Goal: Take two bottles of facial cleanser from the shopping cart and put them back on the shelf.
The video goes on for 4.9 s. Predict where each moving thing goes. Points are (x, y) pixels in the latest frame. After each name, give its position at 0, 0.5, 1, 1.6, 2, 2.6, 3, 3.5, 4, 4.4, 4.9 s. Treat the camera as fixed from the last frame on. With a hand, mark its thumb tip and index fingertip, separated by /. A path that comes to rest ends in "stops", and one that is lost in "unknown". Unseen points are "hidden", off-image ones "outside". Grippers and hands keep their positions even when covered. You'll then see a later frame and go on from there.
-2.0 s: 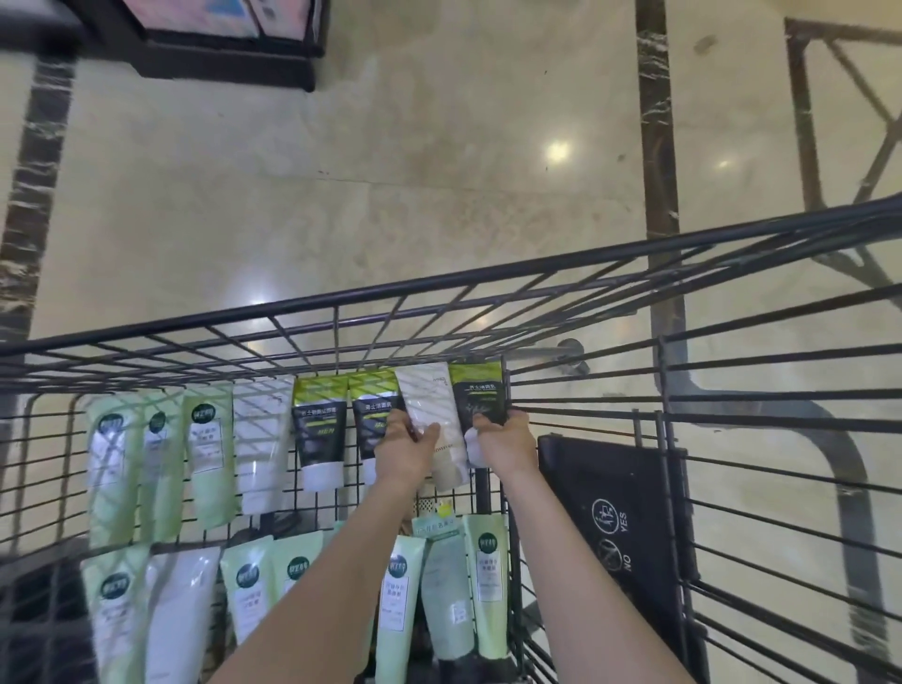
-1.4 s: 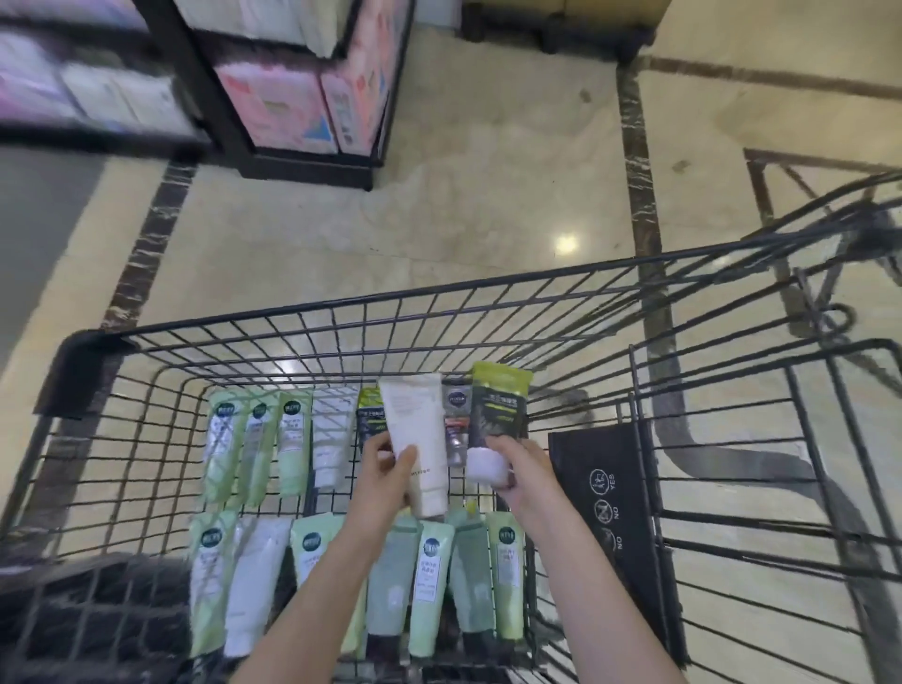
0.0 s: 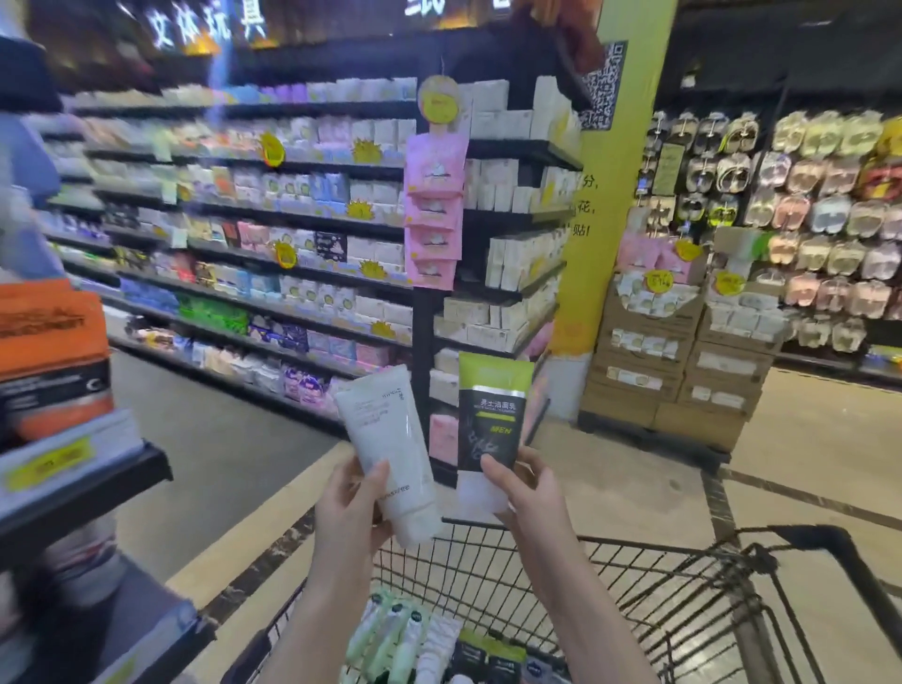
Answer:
black and lime cleanser tube: (490, 430) (408, 473) outside outside outside outside outside outside outside outside outside
white cleanser tube: (390, 451) (252, 560) outside hidden hidden outside outside outside outside outside outside
left hand: (386, 461)/(386, 447) (247, 572)/(226, 534) outside unknown
right hand: (476, 460)/(496, 444) (398, 526)/(402, 491) outside outside outside outside outside outside outside outside outside

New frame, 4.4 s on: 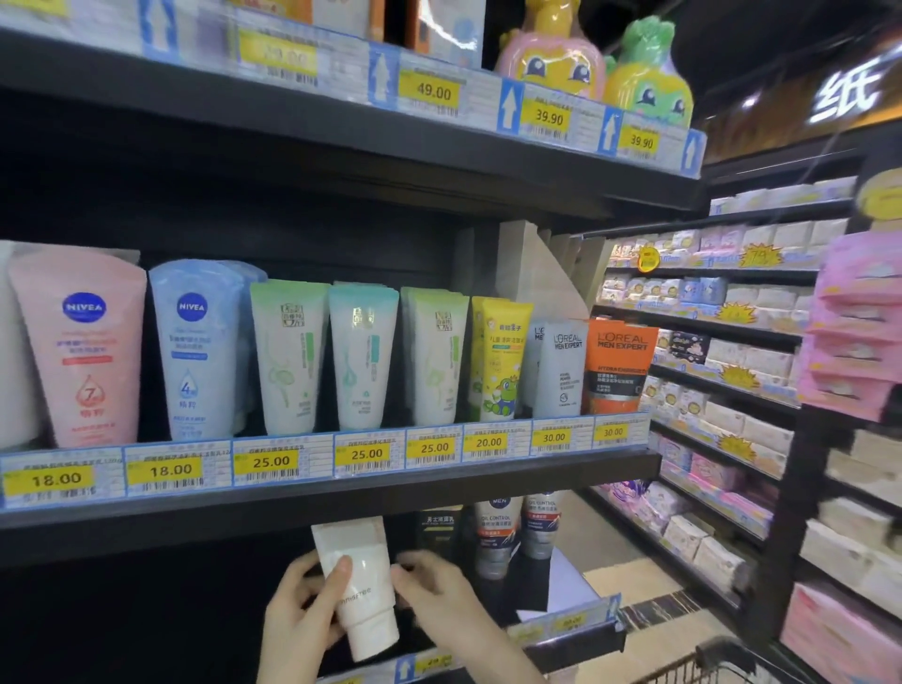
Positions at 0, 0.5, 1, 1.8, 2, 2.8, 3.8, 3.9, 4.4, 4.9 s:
white cleanser tube: (358, 581) (381, 575) (374, 549) (373, 547) (371, 549) stops
left hand: (350, 559)/(340, 548) (365, 566)/(354, 546) (272, 628)/(267, 650) (277, 637)/(268, 669) (279, 638)/(271, 670) outside/(453, 663) outside outside outside outside
right hand: (389, 561)/(391, 554) (383, 583)/(390, 566) (377, 562)/(391, 538) (376, 562)/(393, 535) (378, 564)/(393, 547) (572, 636)/(573, 609) outside outside outside outside

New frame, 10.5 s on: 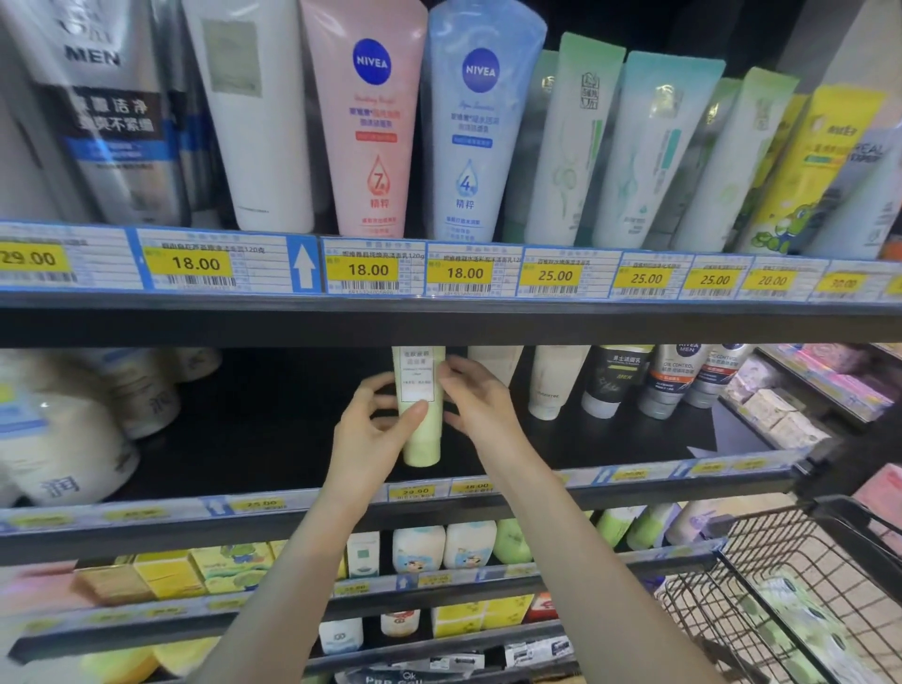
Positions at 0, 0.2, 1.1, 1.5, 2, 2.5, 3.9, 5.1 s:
pale green cleanser tube: (420, 398) (419, 399) (430, 378) stops
left hand: (425, 400)/(400, 369) (426, 401)/(395, 376) (354, 456)/(350, 451) (354, 453)/(349, 448) (356, 461)/(348, 475) (475, 516)/(468, 508) outside outside
right hand: (437, 366)/(435, 355) (429, 366)/(424, 363) (442, 355)/(444, 347) (443, 355)/(445, 345) (456, 392)/(471, 377) (622, 478)/(636, 463) outside outside

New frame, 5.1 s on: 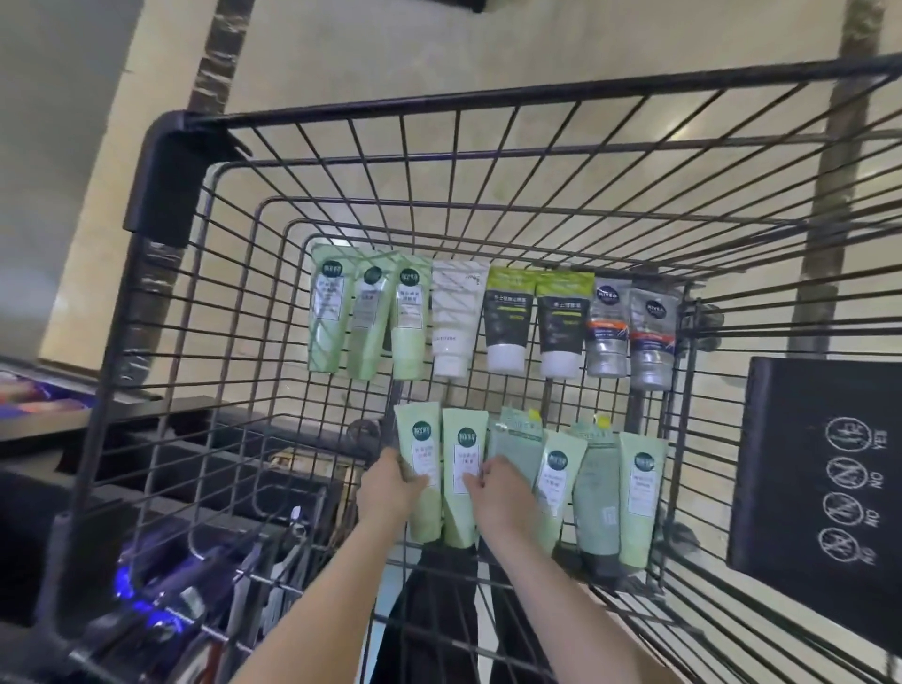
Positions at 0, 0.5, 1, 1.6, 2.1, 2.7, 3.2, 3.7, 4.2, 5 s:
pale green cleanser tube: (421, 468) (369, 452) (350, 431) (132, 384) hidden hidden hidden hidden hidden hidden
pale green cleanser tube: (462, 474) (437, 464) (453, 461) (500, 300) hidden hidden hidden hidden hidden hidden
left hand: (424, 473)/(405, 463) (373, 460)/(358, 437) (357, 440)/(345, 407) (166, 391)/(163, 330) unknown
right hand: (472, 466)/(484, 472) (439, 481)/(473, 456) (448, 461)/(465, 455) (492, 339)/(481, 287) unknown

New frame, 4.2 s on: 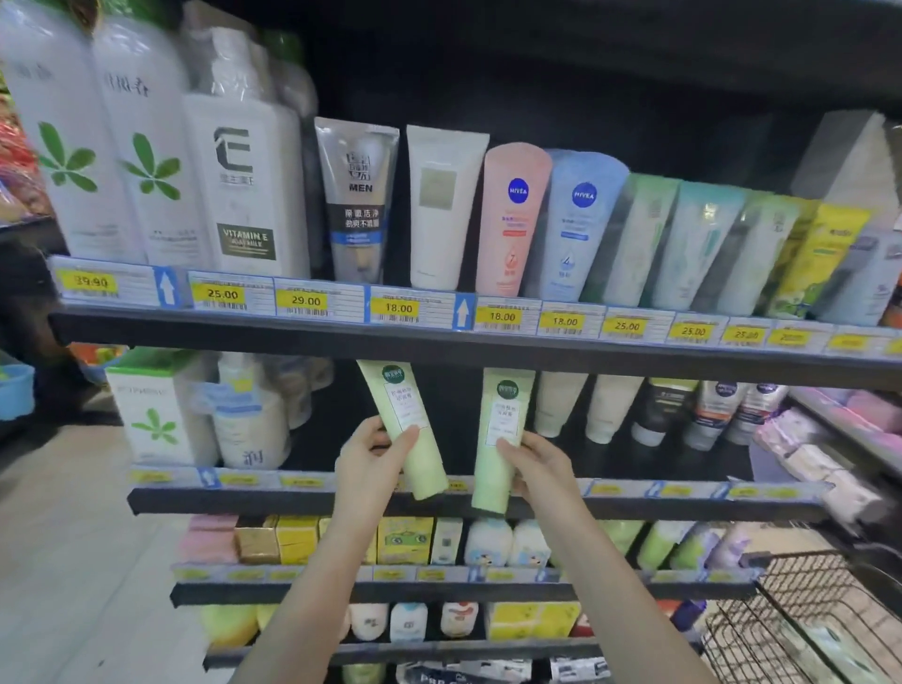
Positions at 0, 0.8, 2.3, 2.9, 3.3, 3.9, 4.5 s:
pale green cleanser tube: (406, 426) (398, 412) (416, 400) (421, 397) stops
pale green cleanser tube: (500, 436) (460, 398) stops
left hand: (411, 425)/(405, 416) (400, 406)/(393, 396) (421, 399)/(405, 377) (425, 401)/(411, 378) (426, 400)/(414, 376) (463, 447)/(465, 416) (798, 542)/(805, 515)
right hand: (497, 441)/(493, 430) (461, 402)/(471, 383) (467, 480)/(468, 482) (465, 485)/(468, 485) (465, 486)/(464, 488) (538, 477)/(543, 450) (901, 585)/(899, 555)

